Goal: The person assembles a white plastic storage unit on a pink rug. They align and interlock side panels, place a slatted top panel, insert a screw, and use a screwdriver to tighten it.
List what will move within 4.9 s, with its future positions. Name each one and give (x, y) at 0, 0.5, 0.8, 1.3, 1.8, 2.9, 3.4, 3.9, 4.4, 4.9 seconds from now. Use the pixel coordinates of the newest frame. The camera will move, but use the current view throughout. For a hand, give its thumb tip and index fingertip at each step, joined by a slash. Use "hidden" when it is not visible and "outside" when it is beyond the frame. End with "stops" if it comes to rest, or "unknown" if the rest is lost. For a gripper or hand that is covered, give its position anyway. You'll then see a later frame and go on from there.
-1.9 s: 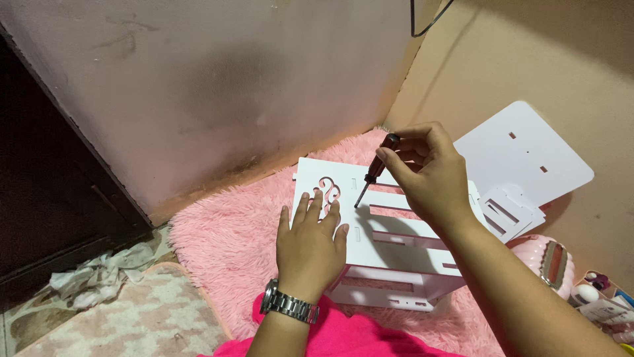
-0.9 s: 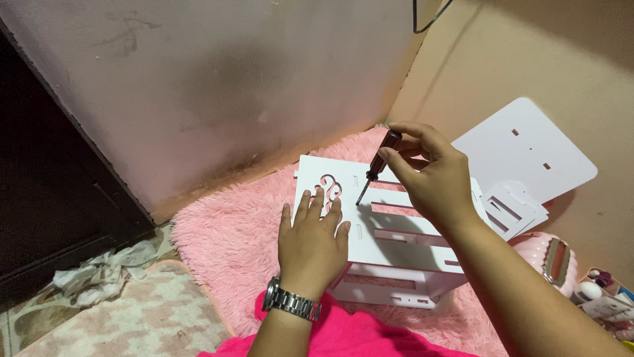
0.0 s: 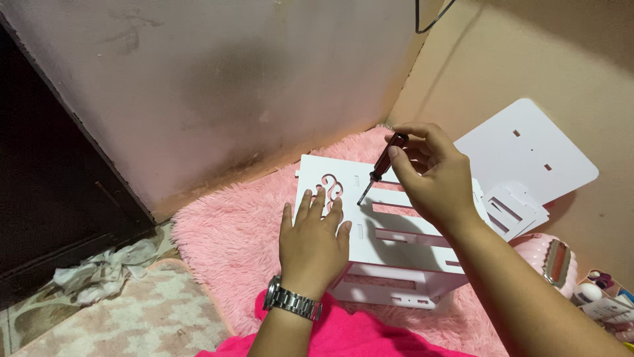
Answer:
right hand: (391, 151)/(395, 132) (388, 151)/(395, 131) (386, 149)/(401, 136) (387, 151)/(400, 132) (386, 154)/(397, 135) (391, 157)/(401, 136) (385, 155)/(404, 137) (391, 157)/(406, 140) (385, 155)/(405, 138) (385, 156)/(396, 132)

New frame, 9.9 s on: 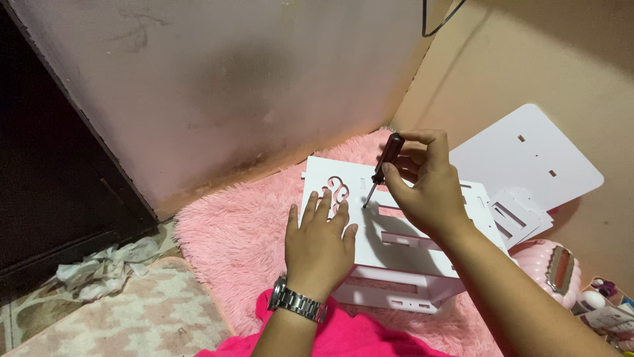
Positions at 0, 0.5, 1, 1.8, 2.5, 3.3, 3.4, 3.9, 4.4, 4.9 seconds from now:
right hand: (386, 166)/(405, 139) (383, 165)/(393, 131) (383, 163)/(397, 134) (384, 167)/(395, 135) (383, 164)/(397, 137) (382, 163)/(406, 140) (382, 164)/(405, 140) (386, 168)/(405, 138) (386, 165)/(406, 138) (382, 167)/(405, 143)

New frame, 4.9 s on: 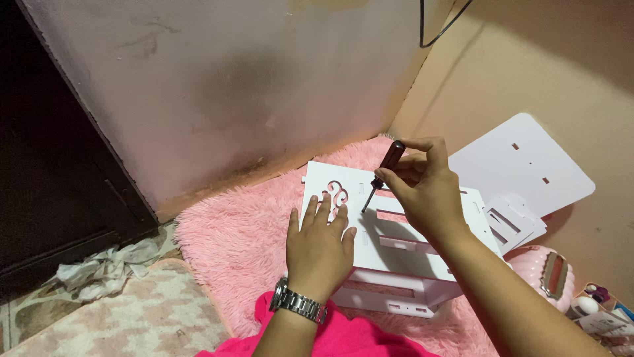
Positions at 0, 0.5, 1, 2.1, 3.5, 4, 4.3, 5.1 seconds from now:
screwdriver with dark red handle: (381, 177) (382, 178) (405, 165) (461, 215) (517, 288) (481, 295) (474, 297) (473, 310)
left hand: (351, 231)/(342, 207) (352, 231)/(342, 207) (351, 232)/(342, 208) (373, 213)/(379, 203) (496, 284)/(501, 297) (468, 289)/(478, 304) (460, 290)/(469, 308) (459, 284)/(463, 299)
right hand: (381, 171)/(405, 148) (383, 173)/(406, 149) (409, 157)/(439, 130) (489, 202)/(496, 190) (545, 276)/(536, 272) (502, 282)/(503, 279) (490, 282)/(503, 280) (501, 281)/(496, 287)

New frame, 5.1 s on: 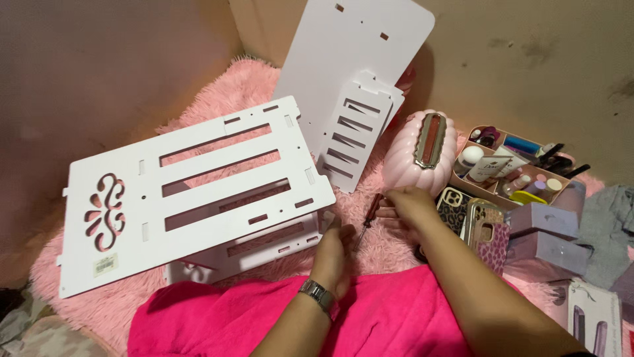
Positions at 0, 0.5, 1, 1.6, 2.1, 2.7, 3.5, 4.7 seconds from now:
left hand: (336, 218)/(356, 225) (329, 214)/(357, 218) (270, 226)/(317, 213) (134, 270)/(173, 238) (59, 312)/(44, 303) (66, 306)/(71, 288) (68, 296)/(74, 279) (113, 284)/(107, 246)
right hand: (385, 191)/(384, 199) (398, 168)/(388, 171) (364, 153)/(350, 155) (226, 208)/(231, 188) (156, 299)/(129, 243) (171, 274)/(137, 233) (170, 254)/(192, 189) (241, 255)/(224, 191)

